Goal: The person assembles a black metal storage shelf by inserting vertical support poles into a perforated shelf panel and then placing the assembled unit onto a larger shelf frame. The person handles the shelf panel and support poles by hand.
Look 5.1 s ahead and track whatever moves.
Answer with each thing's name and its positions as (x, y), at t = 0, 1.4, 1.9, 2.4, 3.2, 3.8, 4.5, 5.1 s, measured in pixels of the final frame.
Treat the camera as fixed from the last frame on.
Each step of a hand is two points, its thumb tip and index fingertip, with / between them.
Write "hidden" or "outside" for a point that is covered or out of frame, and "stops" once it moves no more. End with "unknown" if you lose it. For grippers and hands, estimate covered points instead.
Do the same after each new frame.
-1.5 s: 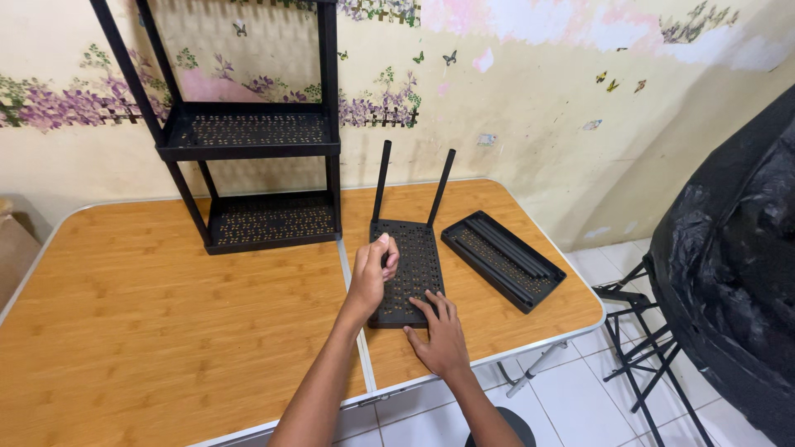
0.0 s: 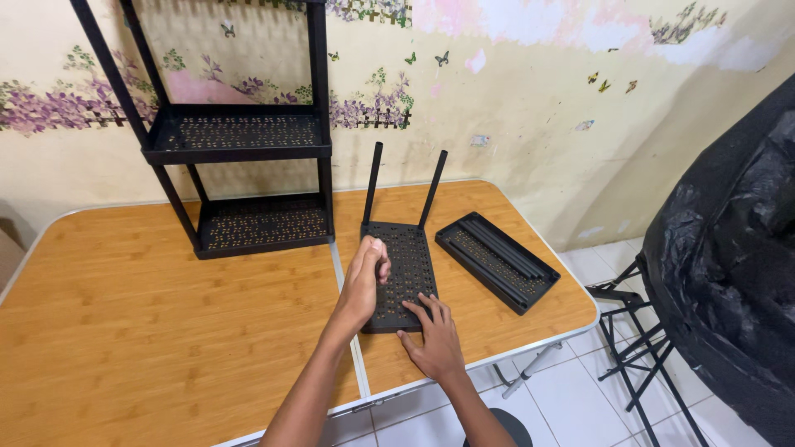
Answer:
left hand: (375, 241)/(383, 261) (381, 239)/(379, 272) (379, 239)/(387, 248) (380, 235)/(386, 267) (378, 230)/(382, 261) (363, 268)/(372, 275) (423, 297)/(427, 283) (456, 299)/(452, 273)
right hand: (398, 333)/(406, 301) (399, 331)/(405, 299) (398, 330)/(406, 299) (399, 331)/(405, 301) (401, 327)/(418, 294) (407, 323)/(435, 291) (417, 324)/(434, 294) (466, 314)/(475, 288)

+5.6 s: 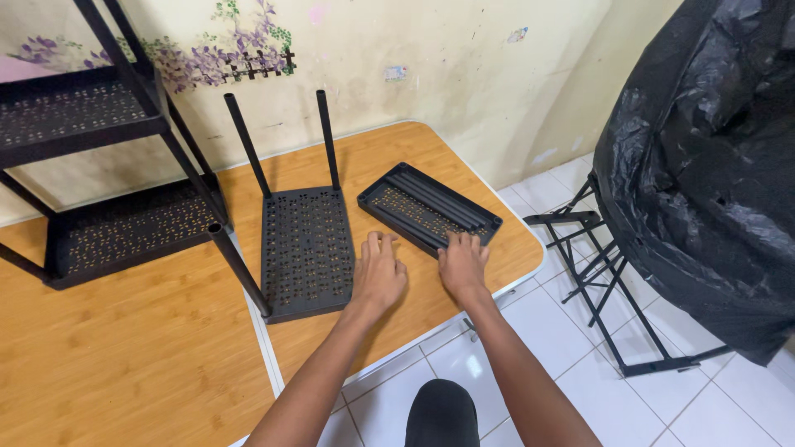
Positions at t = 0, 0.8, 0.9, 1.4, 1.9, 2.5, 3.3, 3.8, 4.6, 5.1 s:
black perforated shelf panel: (307, 252) (305, 248) (303, 247) (307, 248) (304, 250) (304, 255) (303, 255) (292, 279) (247, 303) (258, 302)
black support pole: (241, 271) (241, 271) (241, 271) (241, 271) (241, 271) (224, 259) (241, 259) (210, 288) (82, 328) (51, 277)
black support pole: (416, 228) (410, 194) (400, 179) (366, 218) (338, 243) (352, 252) (350, 259) (326, 292) (217, 323) (141, 346)
left hand: (398, 264)/(394, 238) (340, 274)/(330, 252) (335, 273)/(327, 252) (323, 274)/(322, 253) (306, 220)/(315, 187) (248, 194)/(233, 170) (247, 197)/(259, 236) (217, 194)/(222, 233) (64, 229)/(19, 224) (124, 253)/(125, 244)
right hand: (441, 251)/(451, 233) (433, 228)/(437, 220) (413, 234)/(408, 229) (358, 268)/(353, 261) (349, 279)/(348, 269) (347, 173)/(342, 190) (350, 175)/(343, 193) (299, 216)/(299, 230) (327, 182)/(319, 139) (339, 199)/(334, 174)

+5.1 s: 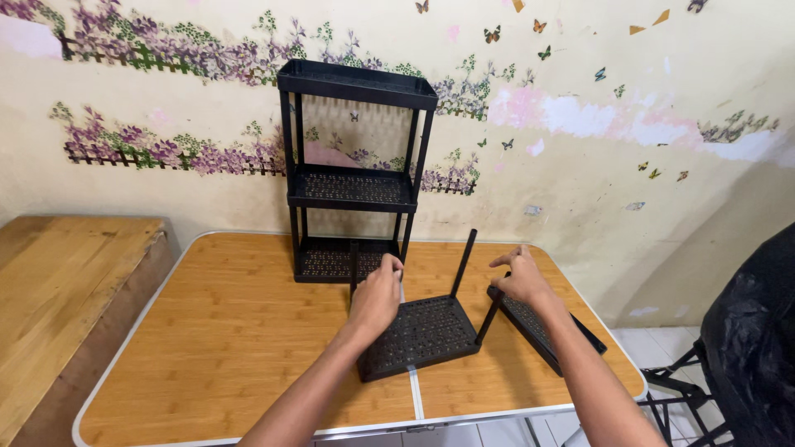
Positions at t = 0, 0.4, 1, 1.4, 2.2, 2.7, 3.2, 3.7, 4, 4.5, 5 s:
black perforated shelf panel: (417, 335) (429, 343) (427, 343) (432, 344) (432, 344) (424, 347) (425, 344) (421, 345) (421, 344) (426, 345) (418, 345)
black support pole: (354, 273) (386, 262) (392, 258) (396, 259) (379, 266) stops
left hand: (399, 272)/(397, 267) (382, 273)/(386, 273) (385, 280)/(392, 273) (384, 279)/(388, 273) (380, 275)/(387, 306) (376, 280)/(377, 313) (370, 283)/(374, 313) (363, 275)/(367, 306) (366, 275)/(371, 305) (381, 277)/(387, 300) (364, 280)/(361, 304)
right hand: (496, 281)/(495, 265) (489, 293)/(491, 293) (481, 297)/(483, 292) (488, 284)/(488, 279) (519, 291)/(518, 317) (523, 286)/(518, 315) (517, 282)/(505, 310) (514, 288)/(514, 313) (521, 288)/(519, 314) stops

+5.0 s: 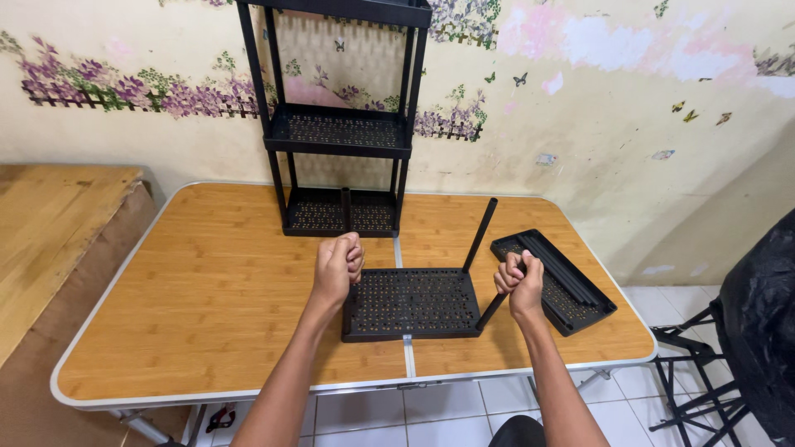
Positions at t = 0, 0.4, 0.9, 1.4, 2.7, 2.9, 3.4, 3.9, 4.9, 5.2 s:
black perforated shelf panel: (411, 303) (412, 306) (413, 302) (412, 304) (400, 297) (399, 299) (399, 298) (396, 299) stops
black support pole: (350, 289) (351, 291) (347, 287) (350, 287) (330, 278) (331, 281) (334, 281) (327, 280) (327, 283) (319, 279)
left hand: (349, 235)/(346, 261) (351, 235)/(354, 261) (345, 233)/(354, 264) (348, 232)/(350, 260) (321, 230)/(331, 261) (320, 231)/(327, 262) (330, 228)/(343, 251) (319, 225)/(327, 257) (321, 228)/(331, 258) (318, 201)/(326, 214)
right hand: (526, 251)/(521, 277) (526, 249)/(520, 275) (524, 245)/(520, 270) (525, 244)/(522, 271) (505, 241)/(496, 269) (504, 242)/(500, 271) (510, 245)/(496, 272) (498, 240)/(496, 268) (384, 283)/(383, 263) (379, 299)/(382, 272)

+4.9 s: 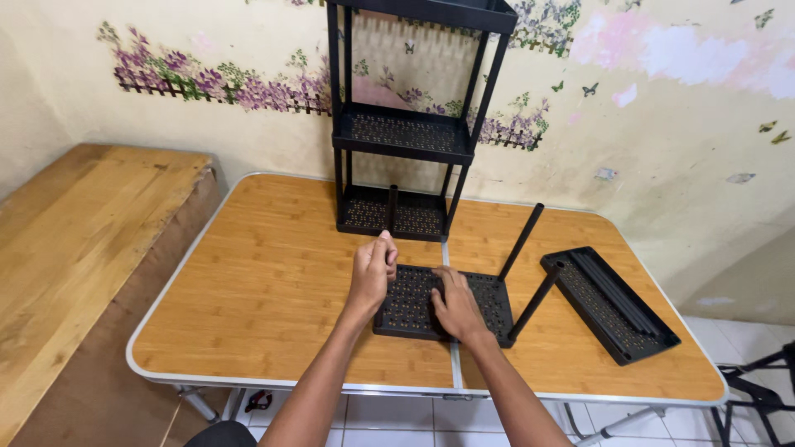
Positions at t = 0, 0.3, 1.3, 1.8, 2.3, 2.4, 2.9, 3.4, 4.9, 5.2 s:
black perforated shelf panel: (442, 305) (438, 306) (437, 301) (437, 302) (436, 303) (435, 303) (436, 305) (439, 304) (471, 248) (476, 233)
black support pole: (393, 217) (393, 217) (390, 220) (393, 218) (393, 209) (393, 209) (393, 209) (393, 209) hidden (370, 269)
black support pole: (381, 286) (374, 280) (374, 280) (374, 280) (374, 280) (374, 280) (375, 275) (375, 279) hidden (374, 310)
left hand: (382, 230)/(389, 261) (380, 203)/(386, 217) (390, 178)/(393, 207) (394, 182)/(391, 208) (360, 179)/(379, 201) (369, 195)/(387, 219) (371, 209)/(389, 233) (397, 234)/(395, 257) (392, 196)/(404, 199) (390, 189)/(406, 205)
right hand: (434, 290)/(435, 270) (426, 306)/(431, 278) (425, 306)/(428, 280) (425, 305)/(428, 280) (422, 303)/(426, 279) (419, 304)/(424, 279) (422, 303)/(428, 280) (418, 313)/(429, 288) (495, 234)/(514, 188) (485, 302)/(471, 240)

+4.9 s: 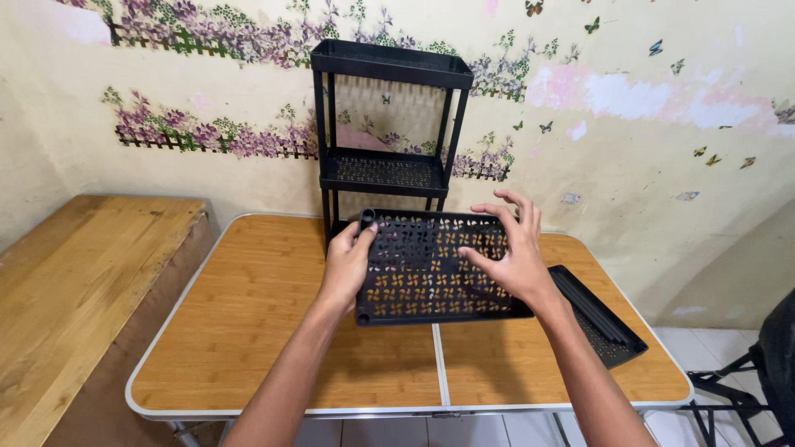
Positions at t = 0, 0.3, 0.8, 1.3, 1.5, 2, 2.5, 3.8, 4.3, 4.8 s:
left hand: (373, 225)/(384, 228) (372, 220)/(387, 234) (370, 243)/(386, 254) (373, 245)/(376, 250) (375, 238)/(344, 228) (412, 236)/(377, 215) (418, 238)/(384, 220) (399, 203)/(393, 210) (402, 206)/(386, 221) (395, 202)/(376, 222)
right hand: (463, 253)/(476, 213) (458, 312)/(443, 260) (468, 318)/(427, 282) (465, 312)/(426, 277) (468, 307)/(422, 276) (476, 309)/(426, 278) (470, 307)/(425, 276) (430, 268)/(436, 237) stops

